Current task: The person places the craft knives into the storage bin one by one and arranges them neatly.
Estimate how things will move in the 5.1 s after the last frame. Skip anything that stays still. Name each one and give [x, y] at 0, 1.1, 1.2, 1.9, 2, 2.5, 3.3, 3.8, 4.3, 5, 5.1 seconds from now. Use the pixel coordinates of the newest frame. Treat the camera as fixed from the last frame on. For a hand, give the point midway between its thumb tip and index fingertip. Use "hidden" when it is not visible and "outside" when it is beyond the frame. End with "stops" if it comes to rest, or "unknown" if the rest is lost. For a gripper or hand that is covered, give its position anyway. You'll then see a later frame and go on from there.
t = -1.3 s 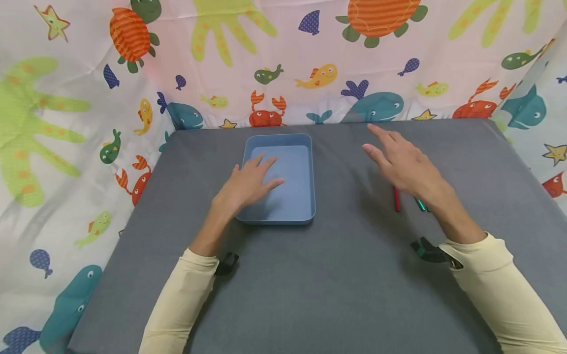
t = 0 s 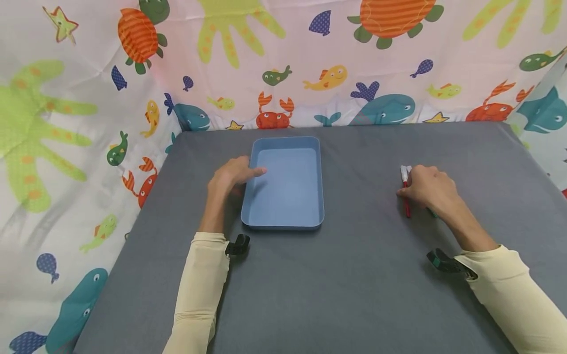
red craft knife with clear cap: [406, 192] [399, 185] [398, 184] [377, 174] [373, 174] [352, 177] [312, 189] [290, 195] [273, 198] [260, 203] [258, 202]
left hand: [259, 166] [252, 179] stops
right hand: [406, 193] [397, 186] [397, 183] [376, 175] [372, 174] [352, 176] [310, 190] [290, 194] [274, 197] [260, 202] [259, 202]

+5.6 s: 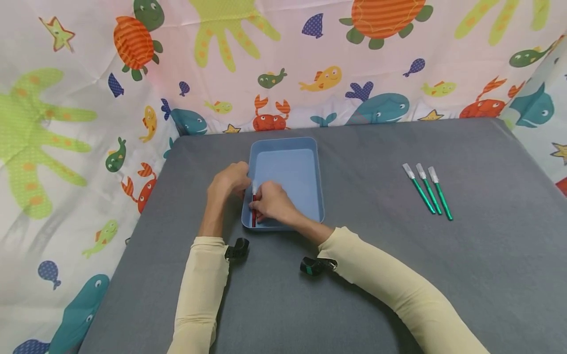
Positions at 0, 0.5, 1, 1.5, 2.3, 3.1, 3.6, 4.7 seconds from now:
right hand: [254, 207] [257, 209] [259, 211] [259, 206] [285, 190] [337, 173] [388, 171] [411, 181]

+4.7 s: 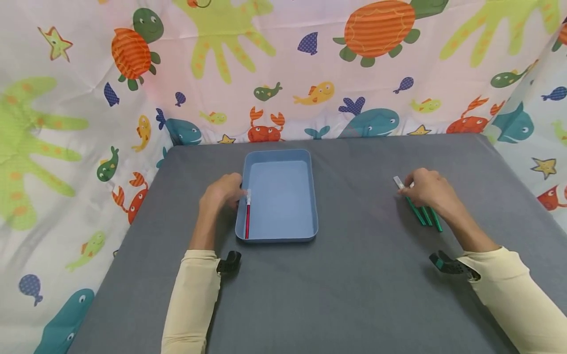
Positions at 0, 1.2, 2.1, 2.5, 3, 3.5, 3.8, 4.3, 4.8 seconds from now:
green craft knife with clear cap: [409, 201] [406, 197] [385, 186] [369, 181] [346, 181] [323, 186] [310, 193] [271, 207] [259, 212]
right hand: [402, 192] [399, 192] [380, 179] [365, 175] [343, 175] [321, 180] [307, 188] [272, 201] [262, 204]

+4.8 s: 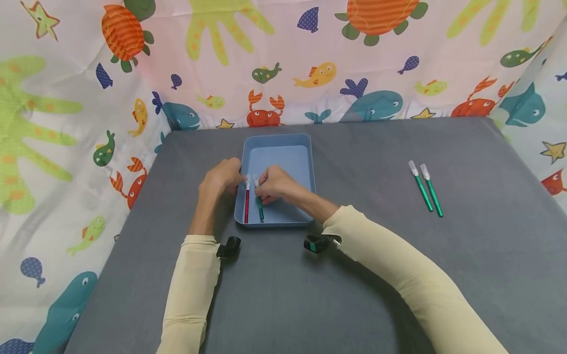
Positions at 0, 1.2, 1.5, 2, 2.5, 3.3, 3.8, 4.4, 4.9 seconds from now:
green craft knife with clear cap: [421, 186] [421, 186] [421, 186] [421, 186] [421, 186] [421, 186] [421, 187] [418, 184] [409, 175]
right hand: [261, 191] [260, 191] [278, 182] [315, 174] [359, 166] [421, 175] [421, 182] [420, 184] [409, 163]

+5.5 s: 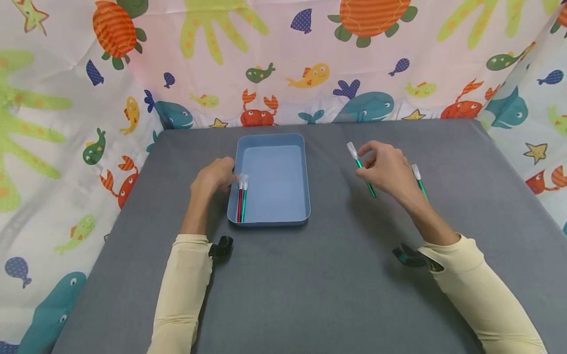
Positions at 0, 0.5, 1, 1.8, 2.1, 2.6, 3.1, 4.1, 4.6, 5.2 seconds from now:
green craft knife with clear cap: [361, 170] [327, 178] [289, 187] [258, 199] [250, 199] stops
right hand: [360, 163] [326, 173] [291, 180] [258, 193] [255, 193] [256, 193] [299, 177] [403, 169] [417, 182] [418, 185]

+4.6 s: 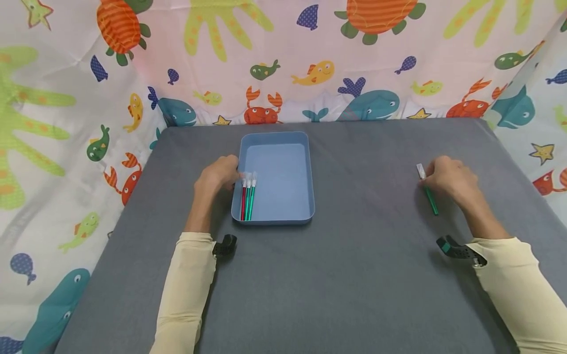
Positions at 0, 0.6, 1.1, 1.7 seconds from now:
green craft knife with clear cap: [428, 190] [427, 189] [388, 176] [324, 171]
right hand: [423, 181] [424, 185] [387, 173] [322, 167]

